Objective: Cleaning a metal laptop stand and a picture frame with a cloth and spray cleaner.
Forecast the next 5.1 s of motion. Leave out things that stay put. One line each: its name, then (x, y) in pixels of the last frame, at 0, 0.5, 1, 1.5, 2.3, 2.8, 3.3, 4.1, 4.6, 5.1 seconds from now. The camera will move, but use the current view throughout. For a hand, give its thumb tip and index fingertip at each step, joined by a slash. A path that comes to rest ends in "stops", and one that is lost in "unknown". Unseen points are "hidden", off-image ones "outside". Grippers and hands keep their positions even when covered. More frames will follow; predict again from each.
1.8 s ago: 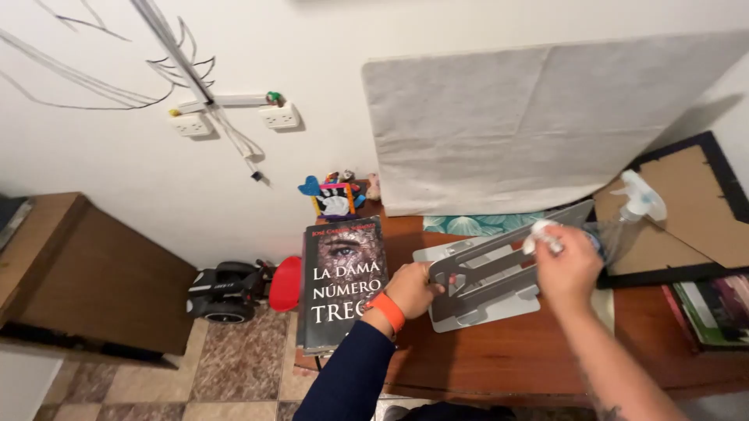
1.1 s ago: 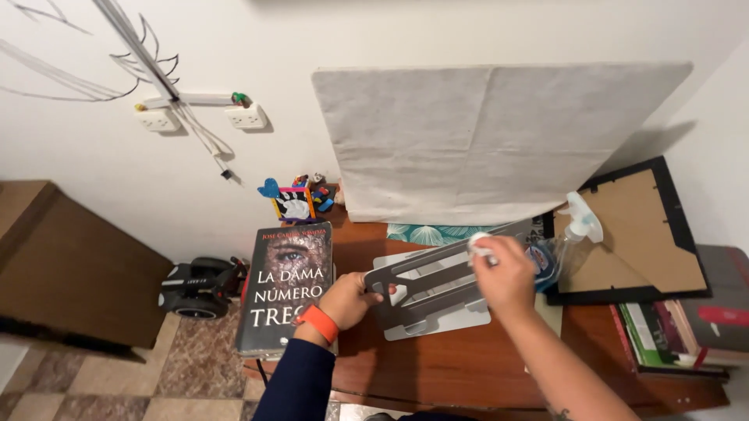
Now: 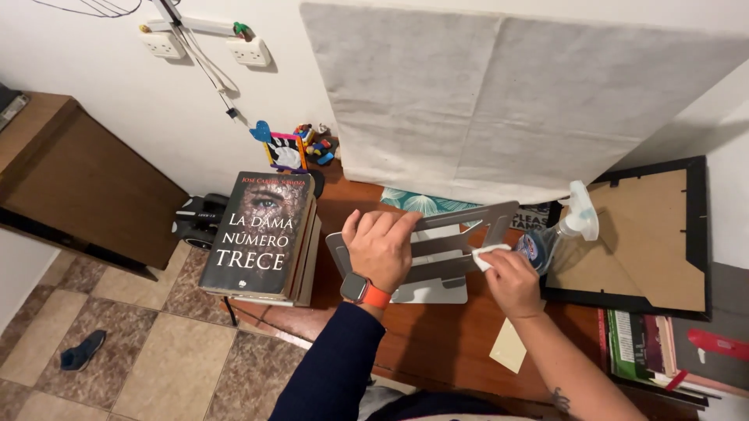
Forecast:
small white cloth: (488, 254) (507, 239) (460, 255) (481, 273) (475, 268) (413, 282) (423, 285) (438, 289) (491, 277) (456, 289)
left hand: (408, 224)/(417, 218) (410, 223)/(419, 219) (412, 225)/(421, 221) (413, 226)/(421, 219) (347, 273)/(359, 265) (347, 274)/(359, 266) (354, 278)/(362, 274) (362, 291)/(361, 291) stops
right hand: (493, 260)/(478, 255) (512, 244)/(508, 242) (461, 260)/(449, 257) (480, 279)/(481, 271) (470, 266)/(480, 262) (410, 284)/(417, 277) (363, 307)/(356, 306) (447, 293)/(441, 289) (494, 284)/(490, 276) (463, 289)/(456, 286)

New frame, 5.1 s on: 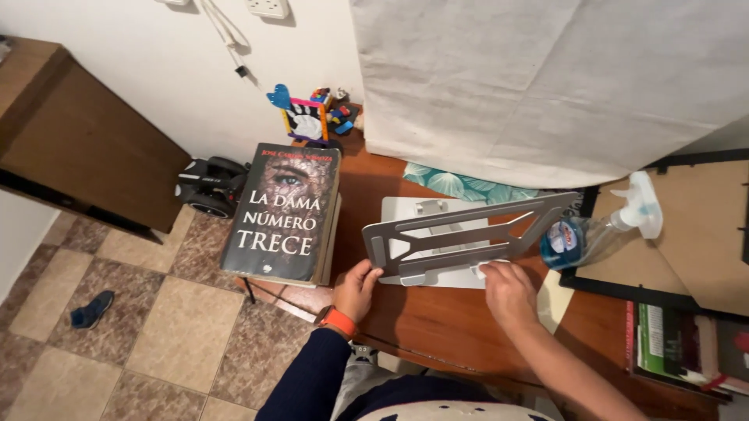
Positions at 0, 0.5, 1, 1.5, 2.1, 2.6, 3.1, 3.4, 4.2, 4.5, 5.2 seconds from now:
small white cloth: (480, 271) (476, 271) (400, 288) (429, 276) (381, 230) (368, 267) (458, 283) (499, 253) (551, 254) (552, 226) (453, 307)
left hand: (379, 270)/(379, 270) (378, 270)/(376, 274) (386, 273)/(381, 263) (377, 265)/(383, 266) (356, 250)/(385, 252) (354, 247)/(383, 253) (386, 279)/(390, 259) (379, 265)/(383, 270) (371, 274)/(353, 242) (402, 269)/(353, 241) (467, 222)/(404, 173)
right hand: (487, 272)/(480, 269) (479, 272)/(472, 271) (404, 293)/(398, 288) (428, 273)/(438, 271) (383, 235)/(372, 233) (367, 270)/(369, 264) (452, 285)/(461, 273) (497, 252)/(506, 246) (549, 256)/(562, 252) (551, 222)/(556, 216) (448, 313)/(450, 302)

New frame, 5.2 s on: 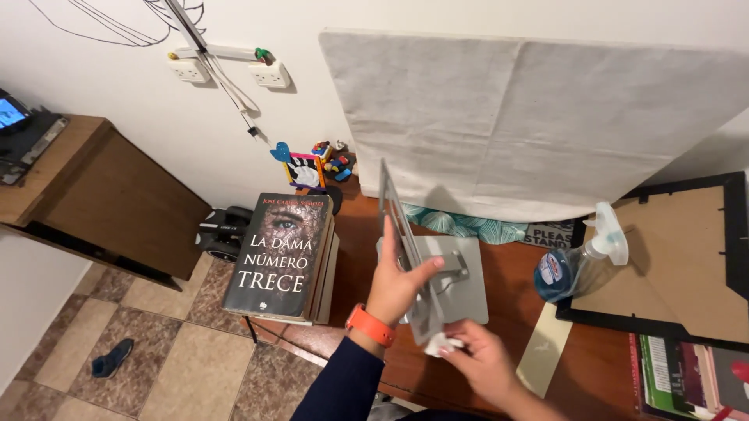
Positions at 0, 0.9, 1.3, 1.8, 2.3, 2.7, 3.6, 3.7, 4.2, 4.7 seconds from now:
silver metal laptop stand: (424, 267) (424, 242) (413, 246) (408, 248) (409, 247) (415, 245) stops
small white cloth: (442, 345) (476, 168) (429, 211) (381, 301) (444, 206) (402, 254) (444, 202) (440, 207) (440, 214) (400, 257)
left hand: (440, 259)/(385, 217) (391, 259)/(417, 212) (397, 255)/(417, 213) (362, 215)/(406, 212) (391, 277)/(393, 238) (388, 288)/(396, 242) stops
right hand: (438, 351)/(439, 340) (476, 177)/(487, 158) (426, 228)/(433, 209) (389, 310)/(381, 290) (441, 214)/(447, 200) (402, 266)/(403, 251) (437, 214)/(442, 206) (441, 219)/(439, 206) (442, 218)/(444, 207) (393, 272)/(396, 262)

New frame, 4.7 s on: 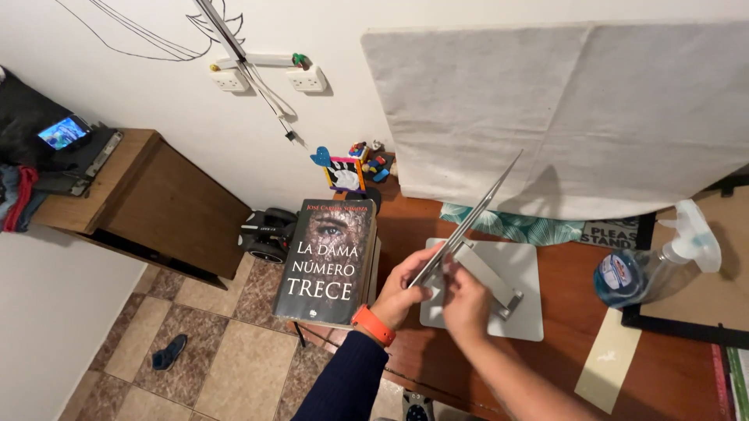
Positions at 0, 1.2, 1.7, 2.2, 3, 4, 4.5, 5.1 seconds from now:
small white cloth: (446, 262) (473, 275) (446, 271) (444, 274) (442, 278) (482, 224) (516, 181) (493, 210)
left hand: (432, 296)/(442, 249) (422, 286)/(427, 240) (424, 286)/(437, 259) (424, 280)/(439, 258) (420, 283)/(441, 259) (422, 293)/(435, 264) (422, 291)/(439, 265) (428, 290)/(441, 267)
right hand: (439, 277)/(442, 267) (472, 284)/(475, 273) (442, 276)/(445, 268) (433, 287)/(430, 282) (446, 277)/(438, 275) (489, 225)/(494, 218) (522, 178)/(528, 170) (502, 203)/(495, 208)

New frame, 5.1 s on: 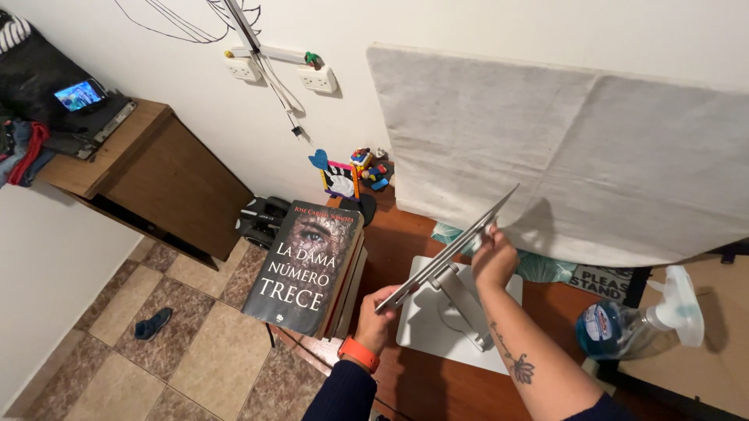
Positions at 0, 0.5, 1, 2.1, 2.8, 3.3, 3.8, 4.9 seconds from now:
small white cloth: (481, 237) (494, 248) (477, 249) (487, 328) (469, 301) (495, 295) (494, 283) (519, 313)
left hand: (392, 315)/(414, 290) (387, 310)/(416, 281) (386, 307)/(414, 281) (392, 309)/(414, 287) (408, 308)/(415, 284) (438, 367)/(413, 325) (453, 381)/(444, 341) (456, 382)/(447, 341)
right hand: (491, 232)/(483, 236) (515, 242)/(512, 245) (487, 247)/(490, 240) (498, 349)/(481, 340) (475, 321)/(462, 312) (508, 309)/(492, 290) (516, 302)/(493, 279) (525, 336)/(506, 314)

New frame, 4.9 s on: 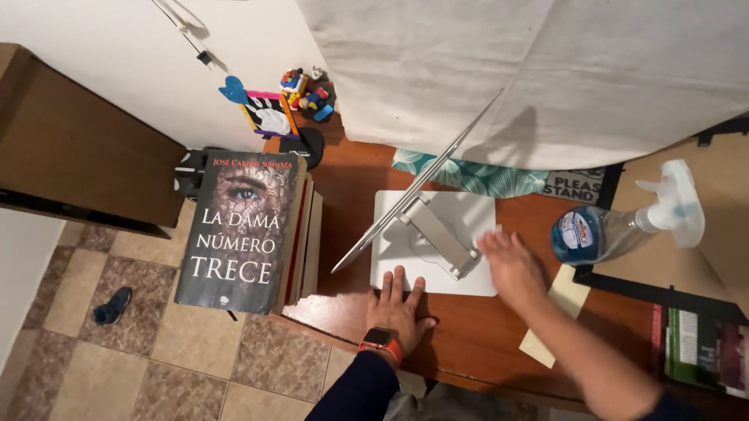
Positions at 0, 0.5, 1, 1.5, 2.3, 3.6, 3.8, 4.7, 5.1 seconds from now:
small white cloth: (491, 234) (436, 307) (464, 309) (386, 345) (360, 346) (402, 316) (403, 311) (402, 299) (411, 290)
spray bottle of blue cleaner: (618, 228) (618, 228) (618, 228) (604, 226) (520, 361) (599, 205) (563, 189) (575, 190) (576, 191)
left hand: (435, 318)/(421, 277) (424, 324)/(418, 279) (466, 315)/(458, 312) (389, 336)/(388, 335) (359, 341)/(359, 339) (396, 320)/(398, 307) (397, 313)/(398, 301) (398, 303)/(397, 294) (409, 293)/(408, 282)
right hand: (500, 256)/(479, 238) (447, 326)/(427, 312) (492, 314)/(490, 295) (595, 207)/(630, 167) (472, 332)/(462, 326) (583, 247)/(655, 227) (552, 219)/(616, 191) (533, 223)/(566, 196) (420, 291)/(418, 283)

